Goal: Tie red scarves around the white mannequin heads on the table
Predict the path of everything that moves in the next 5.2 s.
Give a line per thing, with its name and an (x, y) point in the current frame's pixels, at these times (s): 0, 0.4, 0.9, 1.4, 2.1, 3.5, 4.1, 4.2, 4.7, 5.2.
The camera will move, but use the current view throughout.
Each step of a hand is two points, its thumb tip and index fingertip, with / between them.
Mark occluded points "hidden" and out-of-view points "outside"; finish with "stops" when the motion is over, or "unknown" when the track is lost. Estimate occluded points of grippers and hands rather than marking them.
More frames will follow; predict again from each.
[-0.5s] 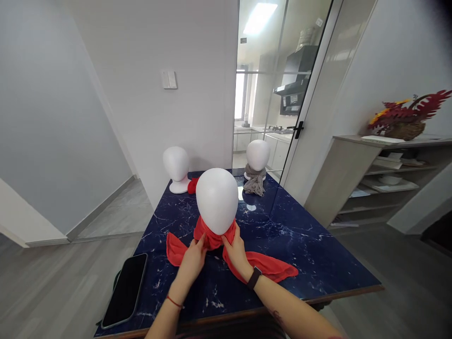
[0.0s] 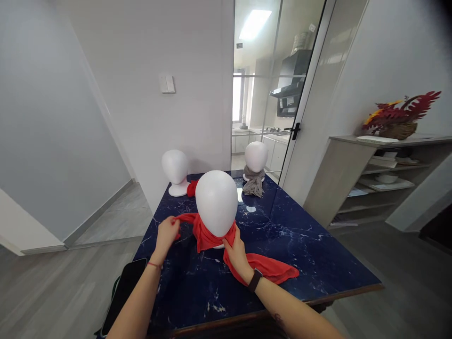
coral red scarf: (219, 243) (221, 248) (224, 255) (225, 262) (229, 264) (224, 255) (219, 245) stops
left hand: (177, 220)/(179, 223) (223, 261)/(226, 259) (218, 252)/(221, 249) (222, 254)/(226, 257) (230, 264)/(227, 255) (222, 248)/(218, 246) (218, 256)/(218, 248) (219, 256)/(217, 245) (224, 253)/(220, 250) (225, 255)/(221, 264)
right hand: (225, 237)/(234, 221) (226, 238)/(233, 221) (229, 254)/(239, 236) (234, 255)/(230, 257) (238, 255)/(235, 251) (234, 260)/(225, 254) (215, 253)/(221, 246) (213, 255)/(220, 248) (231, 250)/(225, 242) (238, 250)/(228, 243)

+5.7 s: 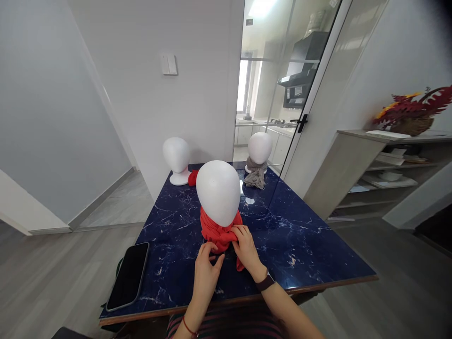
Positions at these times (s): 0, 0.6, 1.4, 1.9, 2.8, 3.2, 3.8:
coral red scarf: (220, 235) (222, 236) (223, 237) (222, 237) (223, 240) (221, 242) (221, 244)
left hand: (225, 256)/(220, 250) (222, 246)/(215, 255) (224, 249)/(220, 263) (207, 244)/(207, 255) (228, 256)/(231, 264) (222, 279)/(223, 285) (200, 238)/(199, 221)
right hand: (237, 238)/(228, 231) (238, 238)/(229, 230) (237, 236)/(230, 229) (240, 239)/(240, 238) (234, 257)/(226, 255) (232, 253)/(227, 248) (247, 228)/(245, 219)

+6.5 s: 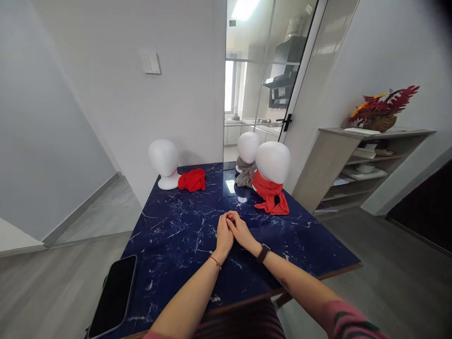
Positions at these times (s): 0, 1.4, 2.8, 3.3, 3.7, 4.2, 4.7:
white foam mannequin head: (164, 161) (164, 161) hidden (204, 196) stops
bright red scarf: (192, 180) (190, 175) (248, 206) (247, 211) (248, 211) (253, 215) (262, 266)
left hand: (228, 221)/(230, 215) (175, 178)/(160, 172) unknown
right hand: (229, 217)/(226, 215) (197, 189)/(194, 179) (253, 214)/(250, 200) (258, 205)/(255, 214) (262, 204)/(254, 207) (270, 204)/(261, 198) (255, 289)/(236, 284)

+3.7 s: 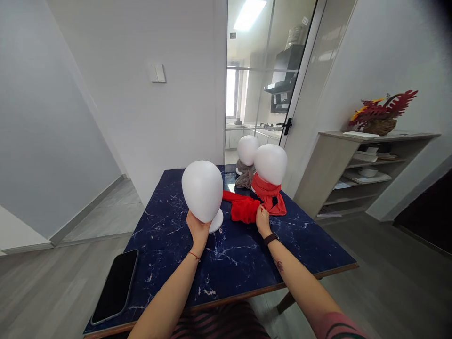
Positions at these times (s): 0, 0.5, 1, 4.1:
bright red scarf: (244, 208) (247, 211) (249, 252) (181, 276)
left hand: (212, 216)/(195, 206) (212, 218)/(192, 207) (235, 254)/(226, 241) unknown
right hand: (259, 204)/(252, 207) (265, 203)/(258, 198) (247, 280)/(231, 277) (239, 274)/(231, 280)

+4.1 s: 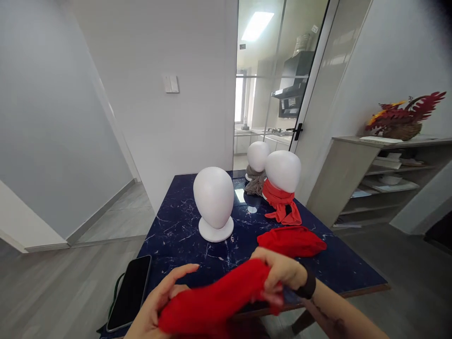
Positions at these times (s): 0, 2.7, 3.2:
bright red scarf: (222, 295) (253, 231) (257, 232)
right hand: (261, 289)/(251, 295) (228, 216)/(224, 218) (229, 222)/(224, 223)

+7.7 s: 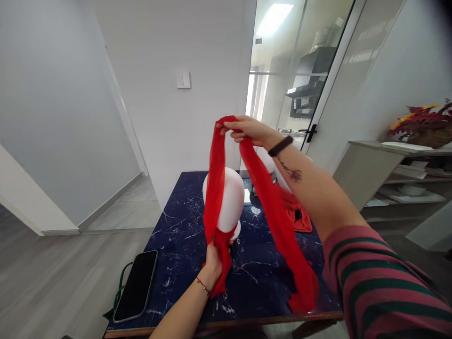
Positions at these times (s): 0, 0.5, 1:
bright red scarf: (244, 151) (248, 228) (258, 236)
right hand: (225, 127)/(221, 129) (241, 169)/(242, 171) (272, 230)/(272, 237)

